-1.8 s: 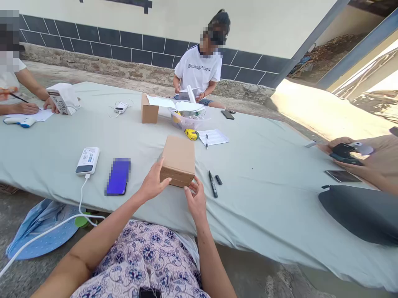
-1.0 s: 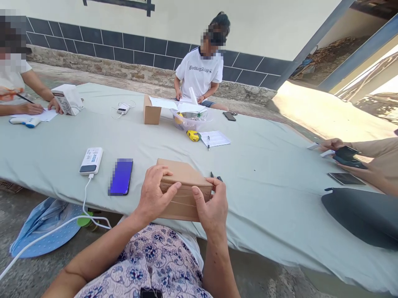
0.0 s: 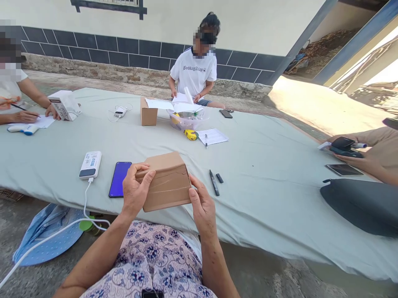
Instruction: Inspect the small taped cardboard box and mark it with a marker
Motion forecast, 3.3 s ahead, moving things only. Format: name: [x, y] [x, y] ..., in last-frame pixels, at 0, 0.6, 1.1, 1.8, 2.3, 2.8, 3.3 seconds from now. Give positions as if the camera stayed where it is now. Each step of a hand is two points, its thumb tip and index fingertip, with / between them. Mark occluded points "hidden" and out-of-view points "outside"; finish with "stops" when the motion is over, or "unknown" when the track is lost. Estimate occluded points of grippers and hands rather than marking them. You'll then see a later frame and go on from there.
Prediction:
small taped cardboard box: [167, 182] [172, 176] [185, 175] [183, 173] [182, 171] [160, 163] [165, 168]
left hand: [152, 169]/[147, 170] [149, 170]/[150, 171] [172, 187]/[158, 164] [176, 194]/[162, 174] [175, 190]/[163, 173] [147, 171]/[140, 163] [137, 166]/[137, 164]
right hand: [191, 187]/[187, 175] [161, 209]/[206, 175] [185, 202]/[218, 170] [188, 191]/[203, 171] [185, 191]/[203, 170] [174, 189]/[179, 176] [193, 186]/[192, 177]

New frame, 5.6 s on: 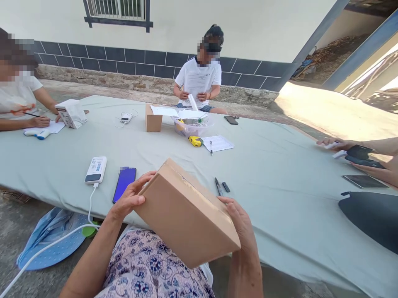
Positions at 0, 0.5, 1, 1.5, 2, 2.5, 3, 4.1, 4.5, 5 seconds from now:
small taped cardboard box: [187, 214] [191, 213] [191, 189] [191, 188] [187, 203] [183, 207] [188, 199] [187, 170] [184, 161] [187, 161]
left hand: [144, 198]/[155, 179] [153, 184]/[160, 182] [156, 184]/[169, 192] [153, 187]/[162, 184] [151, 186]/[158, 184] [150, 189]/[157, 179] [158, 185]/[165, 189] [159, 175]/[172, 177] [160, 172]/[171, 172] [161, 180]/[171, 174]
right hand: [228, 202]/[217, 200] [236, 200]/[225, 197] [231, 205]/[227, 184] [227, 219]/[229, 190] [212, 238]/[228, 191] [234, 218]/[229, 200] [234, 188]/[223, 190] [220, 149]/[207, 153] [219, 167]/[220, 157] [201, 173]/[213, 161]

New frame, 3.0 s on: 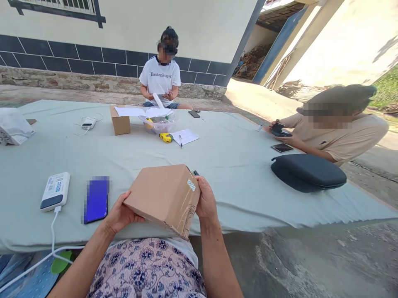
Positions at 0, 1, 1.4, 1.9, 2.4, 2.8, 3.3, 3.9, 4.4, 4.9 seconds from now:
small taped cardboard box: [164, 198] [159, 169] [155, 161] [157, 161] [157, 170] [158, 168] [160, 166] [159, 164] [160, 162] [157, 161]
left hand: [133, 191]/[141, 193] [133, 181]/[147, 179] [133, 178]/[145, 175] [136, 186]/[145, 177] [133, 183]/[152, 182] [137, 185]/[151, 182] [142, 185]/[152, 183] [140, 184]/[136, 178] [162, 165]/[159, 154] [159, 163]/[155, 152]
right hand: [199, 177]/[193, 181] [184, 144]/[174, 149] [185, 161]/[186, 151] [170, 170]/[180, 156] [178, 173]/[175, 167] [170, 175]/[176, 167] [170, 172]/[174, 165] [169, 170]/[171, 162] [168, 170]/[171, 162] [164, 167]/[167, 160]

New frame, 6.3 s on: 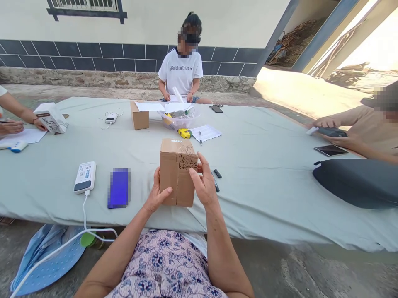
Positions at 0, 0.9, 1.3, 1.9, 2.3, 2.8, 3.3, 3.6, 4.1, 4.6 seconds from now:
small taped cardboard box: [178, 173] [178, 173] [175, 170] [175, 169] [176, 169] [175, 170] [176, 170] [174, 169] [165, 157] [167, 156]
black marker pen: [216, 185] [216, 185] [216, 185] [211, 176] [218, 174] [199, 182] [209, 170] [235, 178] [207, 177] [208, 172]
left hand: [171, 187]/[161, 168] [170, 187]/[163, 169] [167, 183]/[162, 167] [166, 183]/[161, 168] [166, 183]/[161, 169] [166, 184]/[161, 170] [166, 184]/[161, 170] [164, 182]/[159, 169] [158, 174]/[153, 164] [159, 176]/[154, 169]
right hand: [190, 168]/[196, 154] [190, 167]/[188, 164] [191, 166]/[185, 161] [212, 185]/[206, 178] [206, 174]/[211, 169] [193, 184]/[191, 175] [205, 174]/[203, 168] [230, 176]/[225, 171] [200, 182]/[203, 176] [200, 178]/[200, 173]

